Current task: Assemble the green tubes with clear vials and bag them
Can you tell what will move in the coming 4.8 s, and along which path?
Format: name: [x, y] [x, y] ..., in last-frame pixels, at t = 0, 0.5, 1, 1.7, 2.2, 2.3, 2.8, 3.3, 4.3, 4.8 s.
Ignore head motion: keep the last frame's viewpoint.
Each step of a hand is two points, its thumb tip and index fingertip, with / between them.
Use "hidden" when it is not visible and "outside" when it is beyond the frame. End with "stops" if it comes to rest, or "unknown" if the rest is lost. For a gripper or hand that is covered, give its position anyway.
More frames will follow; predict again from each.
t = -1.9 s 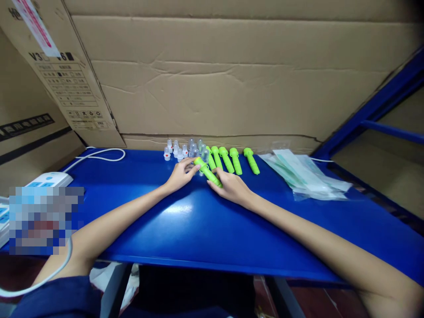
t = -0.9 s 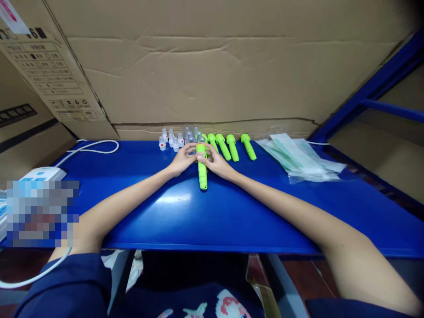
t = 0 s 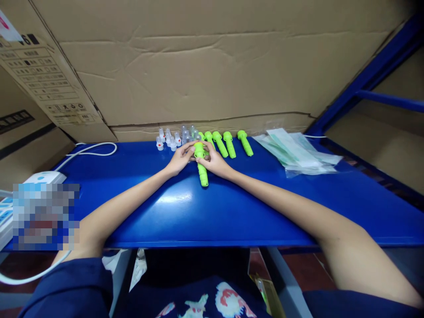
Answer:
left hand: [198, 147]/[200, 142] [198, 149]/[199, 143] [201, 152]/[200, 142] [201, 152]/[200, 144] [201, 152]/[198, 144] [201, 151]/[199, 145] [201, 152]/[200, 146] [203, 154]/[201, 146] [199, 151]/[198, 143] [199, 151]/[198, 143]
right hand: [195, 160]/[198, 143] [194, 160]/[197, 144] [193, 160]/[197, 143] [192, 159]/[198, 145] [194, 158]/[197, 146] [194, 158]/[197, 145] [194, 159]/[196, 144] [194, 158]/[198, 148] [198, 151]/[202, 147] [197, 151]/[201, 150]

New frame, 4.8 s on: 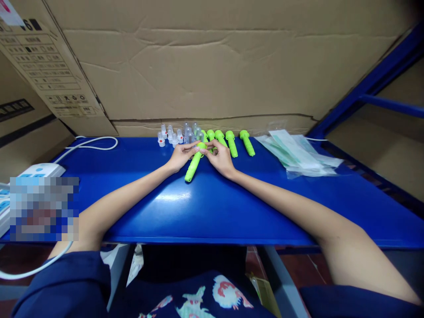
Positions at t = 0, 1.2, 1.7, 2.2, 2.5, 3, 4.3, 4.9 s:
lime green plastic tube: [195, 163] [195, 162] [195, 163] [197, 161] [196, 160] [195, 161] [198, 160] [205, 160]
left hand: [201, 149]/[200, 141] [202, 149]/[201, 141] [202, 149]/[200, 142] [201, 145]/[194, 145] [201, 146]/[198, 141] [201, 146]/[196, 145] [202, 146]/[192, 149] [202, 148]/[191, 148]

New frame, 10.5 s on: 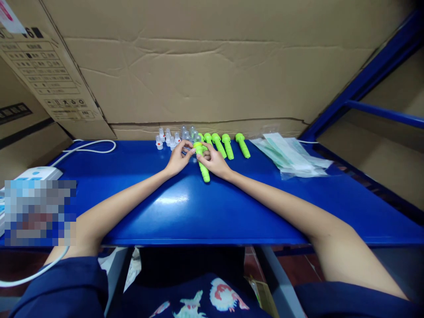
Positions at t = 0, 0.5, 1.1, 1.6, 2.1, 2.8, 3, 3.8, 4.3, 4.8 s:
left hand: [195, 150]/[192, 148] [194, 150]/[191, 147] [194, 149]/[191, 148] [194, 150]/[191, 148] [198, 150]/[199, 150] [201, 151]/[198, 160] [200, 150]/[198, 160] [199, 149]/[200, 155] [198, 150]/[199, 145] [199, 151]/[199, 146]

